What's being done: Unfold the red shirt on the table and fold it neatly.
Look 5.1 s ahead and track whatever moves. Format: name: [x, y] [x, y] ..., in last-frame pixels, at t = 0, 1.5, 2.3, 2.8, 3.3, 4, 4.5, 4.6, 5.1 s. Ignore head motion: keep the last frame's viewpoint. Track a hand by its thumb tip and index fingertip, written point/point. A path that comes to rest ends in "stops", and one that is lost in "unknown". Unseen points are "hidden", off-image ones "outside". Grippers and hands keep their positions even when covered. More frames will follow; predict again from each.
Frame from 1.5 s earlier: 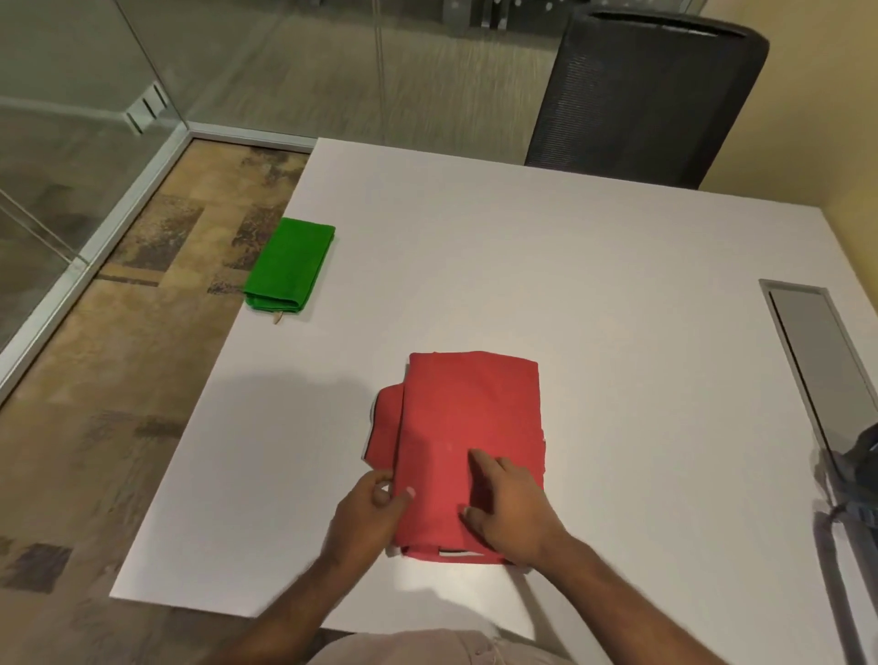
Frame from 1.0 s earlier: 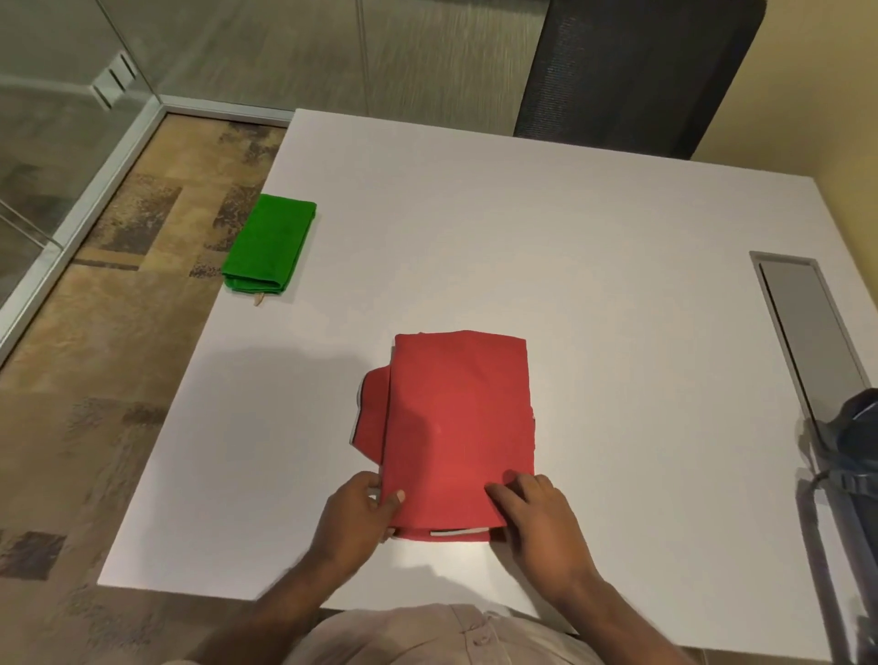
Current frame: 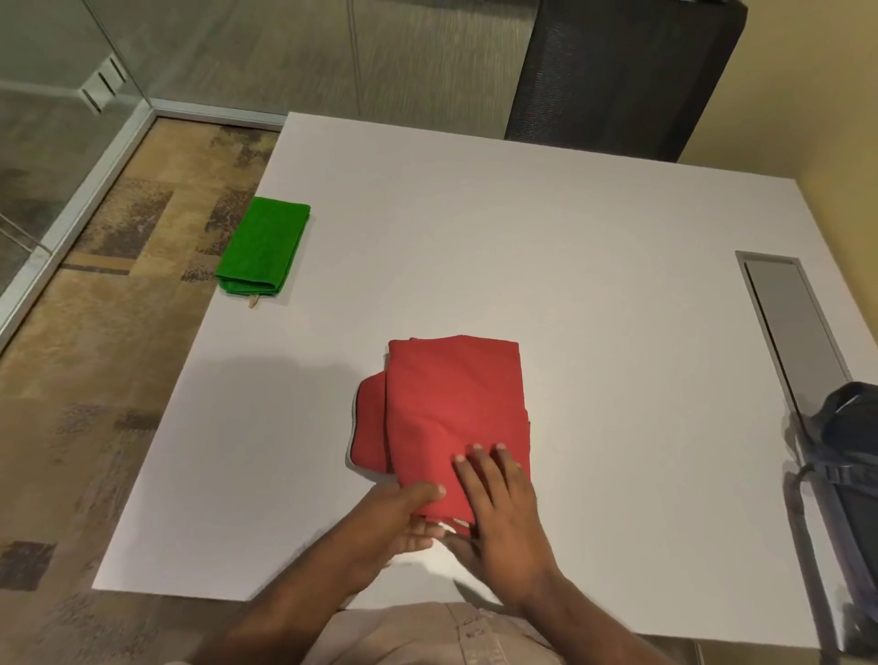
red polo shirt: [453, 428] [465, 461] stops
left hand: [447, 489]/[444, 494] [352, 441]/[350, 424] [398, 413]/[385, 399] [377, 402]/[369, 387] [438, 406]/[428, 429] [435, 429]/[431, 430] [444, 381]/[424, 392] [430, 390]/[418, 398] [423, 405]/[435, 395]
right hand: [443, 532]/[457, 457] [556, 487]/[552, 459] [544, 475]/[558, 446] [540, 480]/[560, 449] [466, 370]/[480, 393] [519, 451]/[524, 433] [507, 426]/[526, 437] [502, 426]/[518, 440] [515, 400]/[514, 390]

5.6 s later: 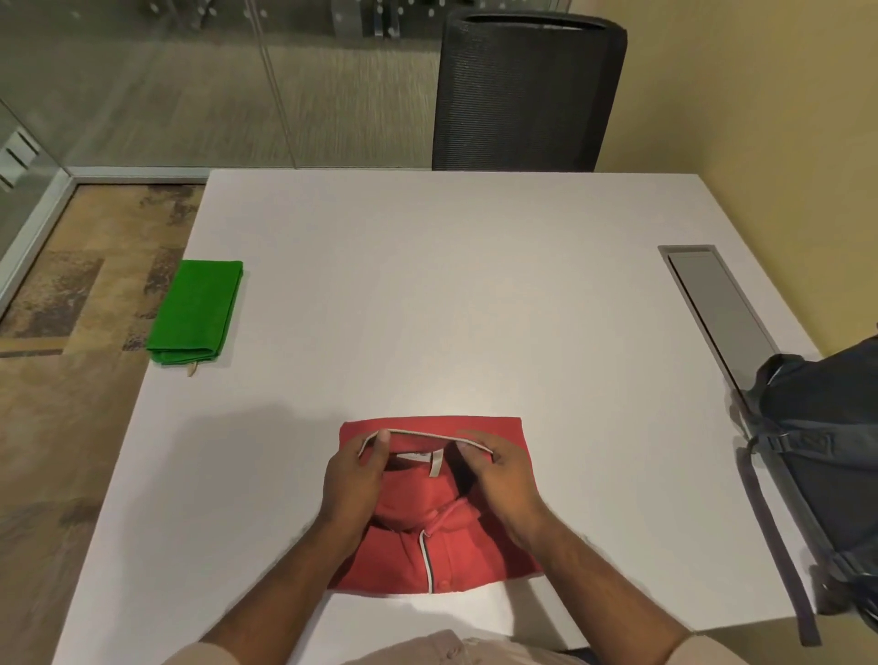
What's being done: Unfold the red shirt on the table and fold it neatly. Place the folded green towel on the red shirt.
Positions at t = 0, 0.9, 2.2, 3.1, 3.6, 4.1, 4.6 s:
red polo shirt: [431, 507] [433, 508] [431, 498] [424, 495] [421, 468] [418, 455] [416, 457]
folded green towel: [196, 311] [196, 311] [196, 311] [196, 311] [196, 311] [196, 311] [211, 328]
left hand: [383, 429]/[392, 435] [392, 444]/[374, 446] [372, 419]/[375, 403] [395, 495]/[378, 456] [302, 410]/[285, 386] [247, 355]/[212, 341] [225, 376]/[226, 376]
right hand: [462, 445]/[448, 438] [488, 435]/[476, 432] [459, 427]/[460, 401] [442, 512]/[464, 437] [406, 490]/[427, 424] [403, 476]/[427, 408] [428, 434]/[442, 385]

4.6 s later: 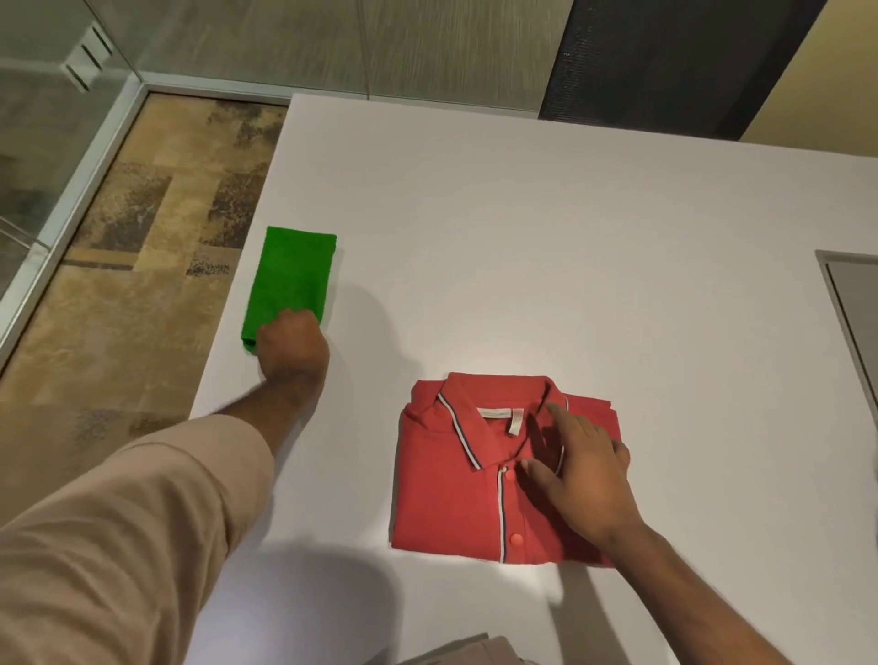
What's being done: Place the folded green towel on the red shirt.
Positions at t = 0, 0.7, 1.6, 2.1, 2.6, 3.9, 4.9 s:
red polo shirt: [502, 470] [502, 470] [502, 470] [518, 473] [528, 483] [250, 565] [220, 579]
folded green towel: [289, 288] [453, 465] [530, 529] [528, 517] [547, 521] [219, 644] [178, 640]
left hand: [301, 343]/[301, 343] [423, 412]/[445, 404] [473, 509]/[462, 459] [478, 494]/[417, 445] [491, 494]/[438, 480] [193, 575]/[173, 535] [160, 580]/[155, 548]
right hand: [523, 454]/[545, 398] [526, 490]/[543, 441] [563, 539]/[576, 520] [557, 522]/[597, 504] [602, 506]/[622, 492] [318, 584]/[329, 543] [324, 601]/[379, 552]

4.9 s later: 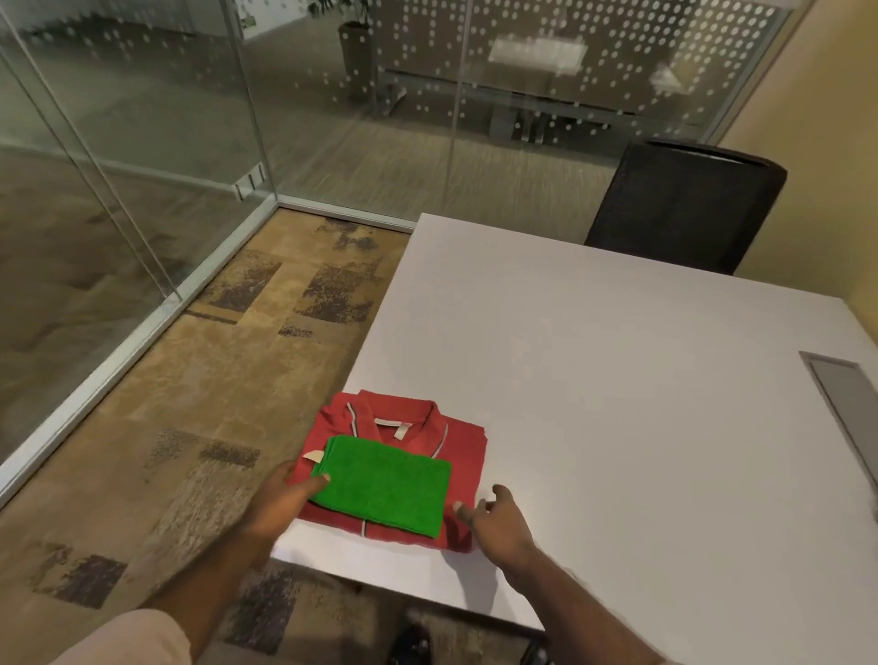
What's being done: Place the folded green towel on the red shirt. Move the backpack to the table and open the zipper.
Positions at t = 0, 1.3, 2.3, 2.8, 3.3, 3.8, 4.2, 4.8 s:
black and gray backpack: outside outside outside [812, 449] [628, 356] [601, 397] [580, 437] [566, 438]
left hand: [334, 480]/[317, 471] outside outside outside [728, 282]/[749, 266] [658, 409]/[677, 409] [643, 532]/[632, 494] [682, 501]/[644, 482]
right hand: [455, 504]/[486, 492] outside outside outside outside [872, 464]/[865, 416] [786, 554]/[774, 493] [832, 503]/[826, 484]

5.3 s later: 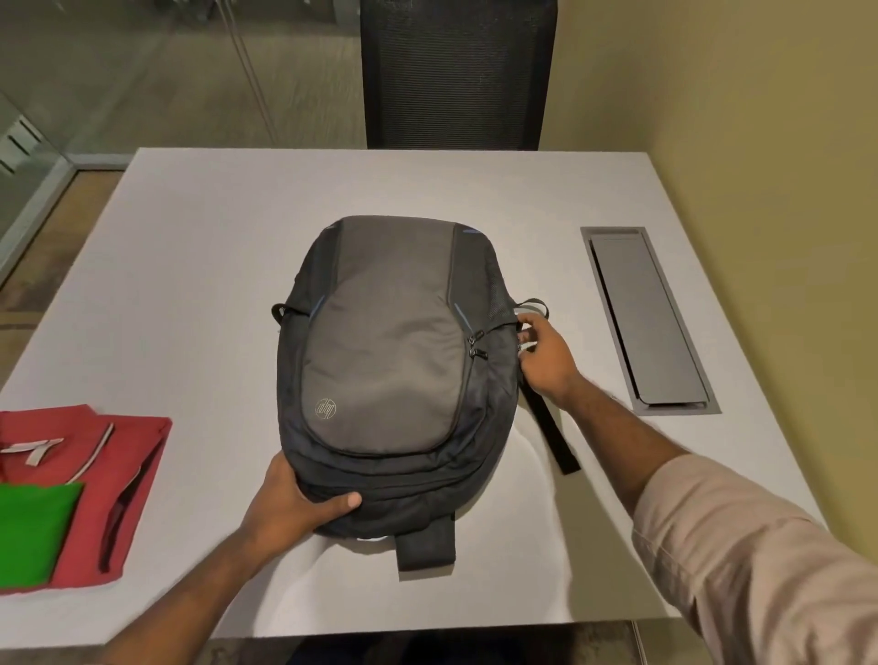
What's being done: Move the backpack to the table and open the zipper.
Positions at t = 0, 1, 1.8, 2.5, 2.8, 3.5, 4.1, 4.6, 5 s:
black and gray backpack: [395, 373] [396, 372] [403, 379] [400, 378] [402, 377] [415, 375] [414, 370] [420, 371] [421, 372]
left hand: [360, 499]/[333, 439] [371, 480]/[324, 434] [341, 506]/[321, 526] [449, 508]/[450, 531] [453, 520]/[459, 525] [299, 496]/[301, 511] [300, 488]/[304, 498] [253, 416]/[263, 426] [250, 359]/[265, 363]
right hand: [515, 350]/[508, 324] [503, 469]/[501, 481] [468, 512]/[462, 531] [451, 530]/[442, 544] [466, 473]/[471, 511] [496, 465]/[508, 480] [386, 530]/[371, 511] [387, 501]/[378, 501] [394, 506]/[379, 503]

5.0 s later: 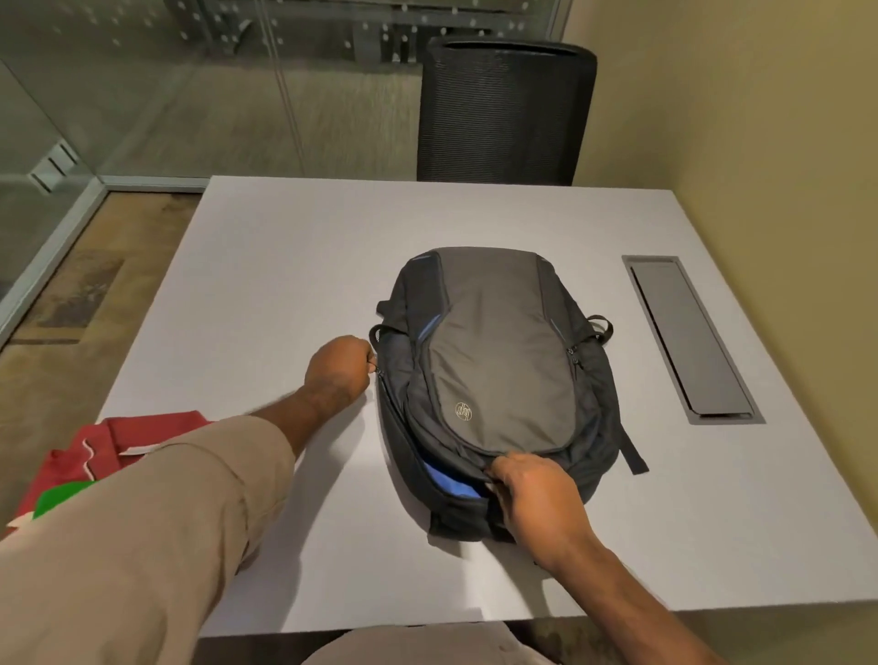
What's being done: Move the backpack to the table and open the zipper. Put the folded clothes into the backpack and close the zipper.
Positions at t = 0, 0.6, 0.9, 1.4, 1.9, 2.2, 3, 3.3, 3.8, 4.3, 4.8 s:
red polo shirt: [103, 452] [103, 452] [103, 452] [103, 452] [103, 452] [177, 494] [228, 506] [264, 487] [255, 480] [251, 479] [263, 479]
folded green towel: [58, 495] [58, 495] [58, 495] [58, 495] [58, 495] [156, 519] [215, 540] [254, 517] [231, 513] [235, 503] [260, 503]
left hand: [356, 370]/[368, 373] [370, 385]/[372, 405] [373, 441]/[374, 449] [309, 480]/[307, 474] [95, 509]/[79, 498] [62, 520]/[13, 516] [143, 552]/[116, 542] [206, 525]/[171, 513] [190, 457]/[204, 468] [172, 452]/[209, 495] [146, 492]/[157, 492]
right hand: [507, 501]/[498, 496] [492, 506]/[498, 502] [472, 497]/[484, 498] [439, 470]/[456, 491] [284, 484]/[302, 484] [220, 495]/[264, 487] [208, 552]/[242, 501] [242, 503]/[284, 430] [136, 556]/[208, 444] [161, 560]/[210, 477] [185, 545]/[228, 490]

